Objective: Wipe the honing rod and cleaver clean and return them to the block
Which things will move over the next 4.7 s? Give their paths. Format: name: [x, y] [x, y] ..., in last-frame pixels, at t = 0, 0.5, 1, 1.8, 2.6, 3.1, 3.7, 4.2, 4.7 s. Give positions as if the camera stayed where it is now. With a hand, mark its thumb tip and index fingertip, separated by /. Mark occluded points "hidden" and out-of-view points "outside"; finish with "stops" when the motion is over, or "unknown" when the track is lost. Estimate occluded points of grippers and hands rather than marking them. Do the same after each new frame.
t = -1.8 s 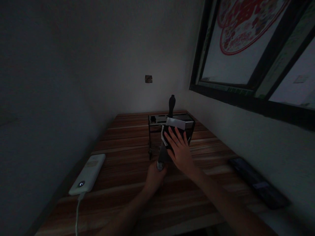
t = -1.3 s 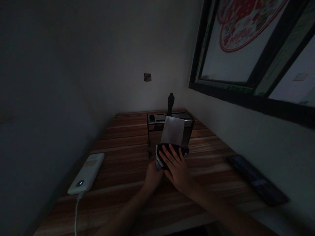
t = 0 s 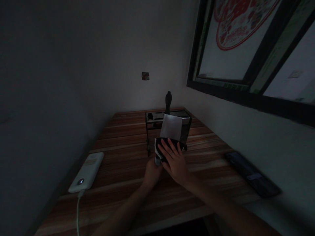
steel cleaver: [168, 135] [167, 141] [167, 141] [168, 139] [169, 137] [169, 137] [166, 142] stops
black cloth with white edge: [168, 149] [171, 128] [171, 132] [171, 137] [168, 148] [166, 154] [171, 128] [173, 119] [173, 123]
right hand: [163, 160]/[158, 145] [166, 139]/[163, 125] unknown

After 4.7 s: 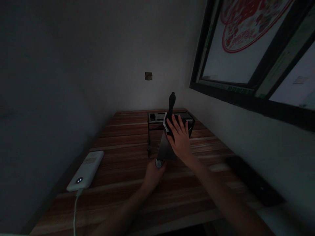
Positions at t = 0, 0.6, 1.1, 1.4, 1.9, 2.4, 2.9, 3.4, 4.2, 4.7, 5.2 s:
steel cleaver: [167, 144] [170, 136] [171, 139] [170, 139] [170, 137] [168, 143] [168, 143] [168, 144] [170, 139] stops
black cloth with white edge: [175, 125] [172, 146] [169, 161] [170, 157] [171, 151] [173, 137] [176, 123] [175, 128] [169, 163] [169, 162] [172, 146]
right hand: [169, 134]/[168, 119] [167, 158]/[162, 143] [164, 172]/[159, 157] unknown

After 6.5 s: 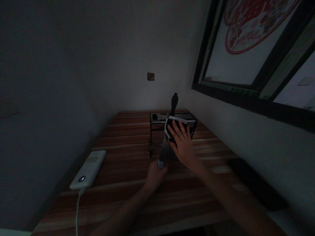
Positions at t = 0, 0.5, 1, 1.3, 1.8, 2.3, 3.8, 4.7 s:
steel cleaver: [170, 145] [173, 139] [173, 140] [173, 139] [172, 137] [170, 144] [173, 146] [179, 143]
black cloth with white edge: [175, 144] [173, 154] [172, 162] [171, 162] [173, 147] [178, 125] [203, 152] [196, 153]
left hand: [167, 163]/[167, 164] [167, 166]/[168, 164] [166, 164]/[169, 164] [166, 164]/[169, 163] [167, 164]/[166, 164] [168, 163]/[167, 164] [170, 165]/[167, 169] [169, 168]/[167, 156]

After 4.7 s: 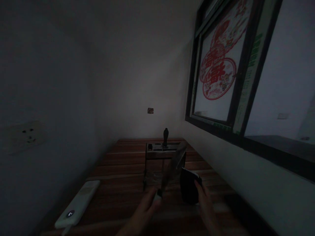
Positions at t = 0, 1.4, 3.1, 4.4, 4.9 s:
steel cleaver: [171, 172] [162, 171] stops
black cloth with white edge: [190, 186] [191, 186] [188, 182] [168, 151] [168, 150]
left hand: [159, 200]/[160, 188] [167, 198]/[164, 192] [167, 197]/[166, 198] [168, 201]/[167, 198] [168, 201]/[167, 199]
right hand: [196, 181]/[194, 179] [196, 181]/[194, 180] [193, 176]/[192, 173] [166, 158]/[160, 146] [161, 159]/[159, 145]

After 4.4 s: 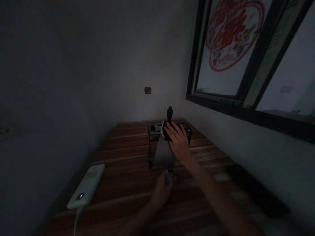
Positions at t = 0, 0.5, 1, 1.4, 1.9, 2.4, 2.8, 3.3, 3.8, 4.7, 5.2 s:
black cloth with white edge: [173, 131] [173, 131] [170, 139] [168, 159] [166, 170] [166, 163] [169, 148] [170, 140] [172, 132] [167, 163] [165, 171]
left hand: [175, 177]/[174, 174] [175, 177]/[173, 175] [175, 177]/[174, 172] [173, 182]/[174, 174] [168, 179]/[170, 171] unknown
right hand: [171, 139]/[164, 127] [166, 139]/[163, 126] [164, 150]/[161, 135] [161, 172]/[155, 157] [162, 184]/[154, 169] [162, 176]/[155, 162] [164, 158]/[157, 145] unknown

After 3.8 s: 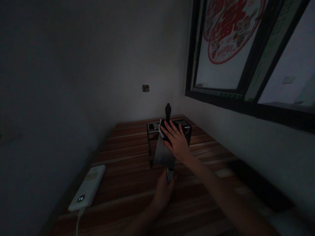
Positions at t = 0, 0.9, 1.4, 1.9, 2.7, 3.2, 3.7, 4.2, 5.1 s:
black cloth with white edge: [171, 130] [167, 161] [165, 170] [166, 164] [171, 131] [170, 133] [170, 135] [167, 158] [165, 167]
left hand: [175, 175]/[175, 172] [173, 181]/[176, 177] unknown
right hand: [165, 140]/[161, 127] [163, 174]/[155, 160] [162, 185]/[153, 170] [161, 178]/[154, 164] [166, 140]/[162, 126] unknown

